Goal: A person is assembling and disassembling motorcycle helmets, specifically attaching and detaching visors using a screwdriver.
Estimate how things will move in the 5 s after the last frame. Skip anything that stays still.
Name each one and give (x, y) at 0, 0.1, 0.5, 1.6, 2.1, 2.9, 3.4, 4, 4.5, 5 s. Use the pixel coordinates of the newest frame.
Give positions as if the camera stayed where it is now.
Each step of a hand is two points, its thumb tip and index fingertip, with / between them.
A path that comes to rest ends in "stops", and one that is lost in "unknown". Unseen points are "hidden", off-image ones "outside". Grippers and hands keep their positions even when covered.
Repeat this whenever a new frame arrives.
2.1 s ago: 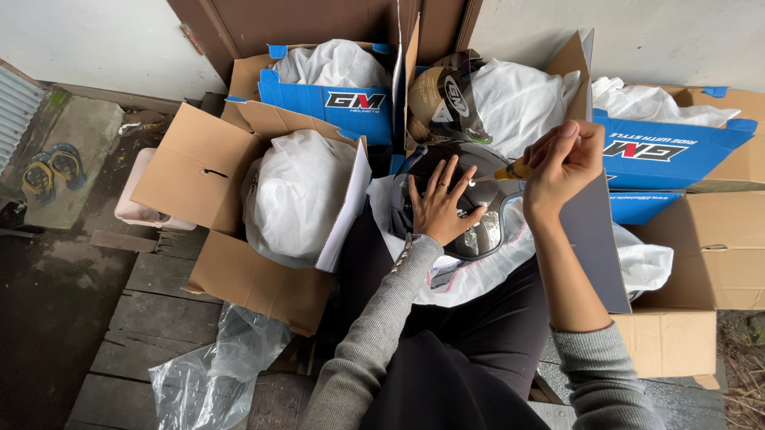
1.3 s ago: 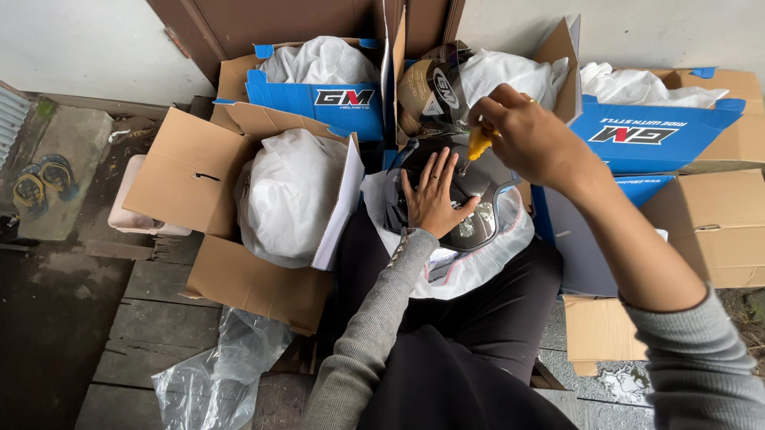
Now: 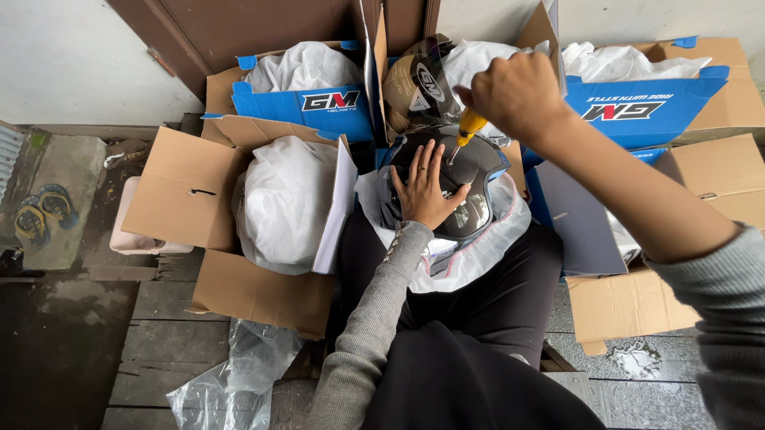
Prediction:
right hand: (456, 89)/(499, 98) (455, 89)/(502, 103) (445, 88)/(489, 90) (454, 107)/(471, 78) (457, 116)/(457, 89) (451, 85)/(497, 90) (461, 108)/(490, 84) (473, 110)/(464, 102) (475, 118)/(461, 104) (455, 124)/(456, 105)

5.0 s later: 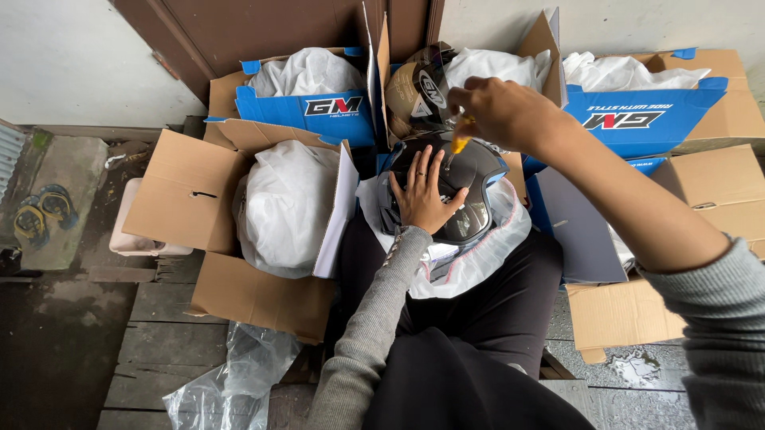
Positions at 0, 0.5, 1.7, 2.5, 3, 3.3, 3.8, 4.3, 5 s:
black motorcycle helmet: (443, 191) (442, 191) (443, 190) (442, 191) (440, 190) (441, 191) (440, 191) (441, 196) (417, 187)
yellow-handled screwdriver: (461, 136) (455, 132) (459, 142) (455, 143) (455, 138) (458, 143) (499, 124) (506, 220) (479, 220)
left hand: (465, 189)/(441, 151) (465, 189)/(440, 150) (465, 187)/(440, 150) (464, 186)/(439, 150) (463, 190)/(440, 150) (462, 191)/(439, 151) (459, 191)/(436, 152) (454, 197)/(434, 164) (346, 181)/(366, 199)
right hand: (455, 133)/(457, 114) (458, 137)/(444, 116) (443, 123)/(472, 97) (448, 135)/(468, 109) (455, 118)/(467, 104) (461, 141)/(475, 115) (515, 90)/(530, 85) (474, 174)/(481, 190) (453, 244)/(447, 223)

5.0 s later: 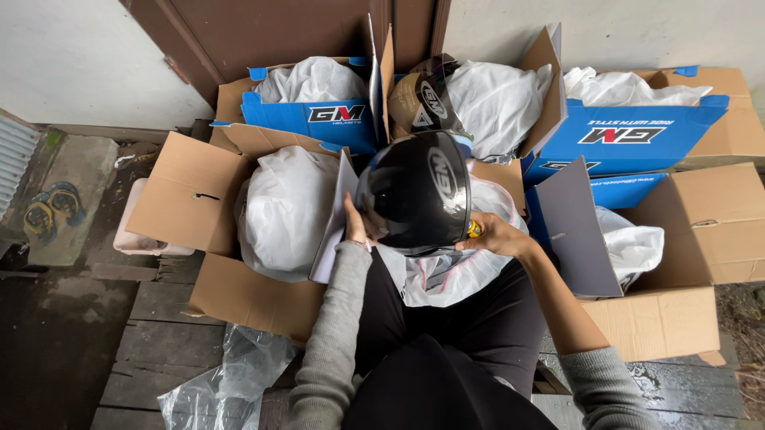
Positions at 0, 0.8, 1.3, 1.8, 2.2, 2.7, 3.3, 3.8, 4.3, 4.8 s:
black motorcycle helmet: (415, 193) (431, 202) (444, 202) stops
yellow-handled screwdriver: (475, 228) (522, 249) (498, 259) (503, 227) (507, 242) (513, 261) (519, 245) (535, 278) (533, 278) (571, 251)
small black helmet side cover: hidden hidden hidden hidden hidden (479, 241) (496, 240) (488, 255) (491, 253) (525, 244)
left hand: (345, 186)/(365, 205) (384, 194)/(365, 191) (385, 179)/(371, 174) (442, 209)/(391, 175) (439, 209)/(390, 176) (443, 218)/(395, 179) (442, 217)/(395, 178) unknown
right hand: (448, 251)/(443, 231) (488, 233)/(480, 208) (461, 219)/(464, 219) (486, 229)/(489, 231) (479, 241)/(496, 224) (489, 252)/(486, 242) (508, 255)/(510, 243) (502, 246)/(497, 237) (492, 251)/(491, 237) (540, 230)/(533, 212)

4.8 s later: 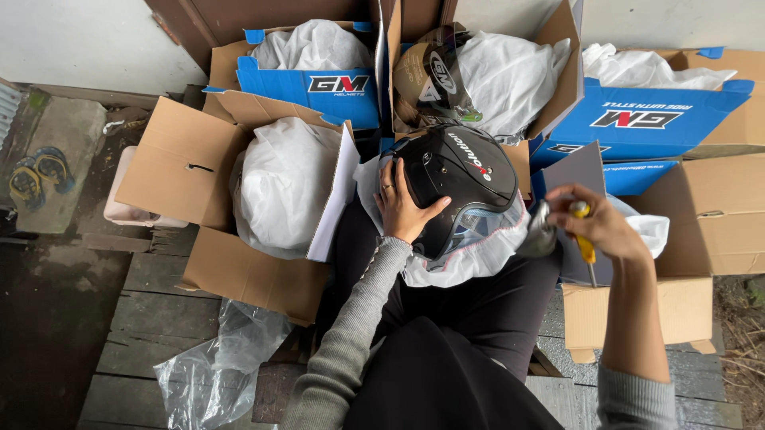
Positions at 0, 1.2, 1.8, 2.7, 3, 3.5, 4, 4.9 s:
yellow-handled screwdriver: (585, 242) (461, 160) (524, 249) (494, 220) (483, 210) (467, 186) (508, 177) (486, 154)
small black helmet side cover: (537, 233) (436, 198) hidden hidden hidden hidden hidden hidden
left hand: (448, 199)/(398, 159) (465, 221)/(420, 167) (448, 182)/(431, 143) (452, 190)/(434, 150) (459, 202)/(436, 158) (466, 209)/(445, 168) (461, 210)/(453, 173) (458, 208)/(451, 172)
right hand: (553, 219)/(547, 200) (439, 170)/(445, 163) (474, 221)/(472, 227) (472, 246)/(479, 238) (468, 223)/(466, 208) (456, 194)/(455, 180) (523, 129)/(520, 147) (519, 122)/(509, 126)

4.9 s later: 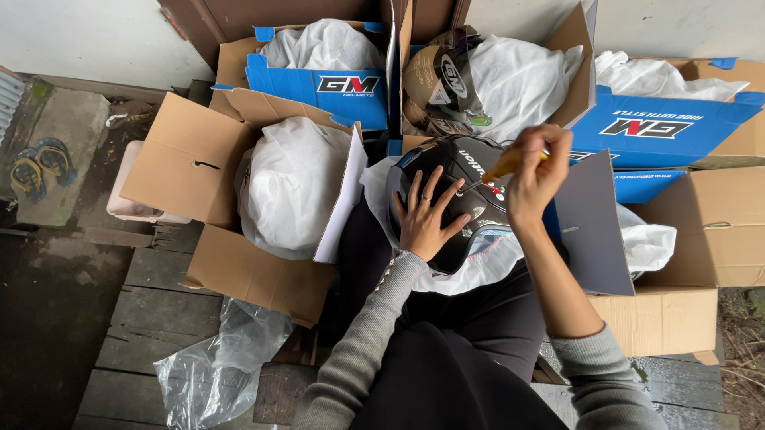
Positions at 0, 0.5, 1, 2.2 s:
yellow-handled screwdriver: (503, 166) (480, 200) (474, 162) (472, 159)
right hand: (538, 135)/(527, 138) (504, 203)/(494, 205) (488, 166)/(471, 143) (486, 158)/(490, 141)

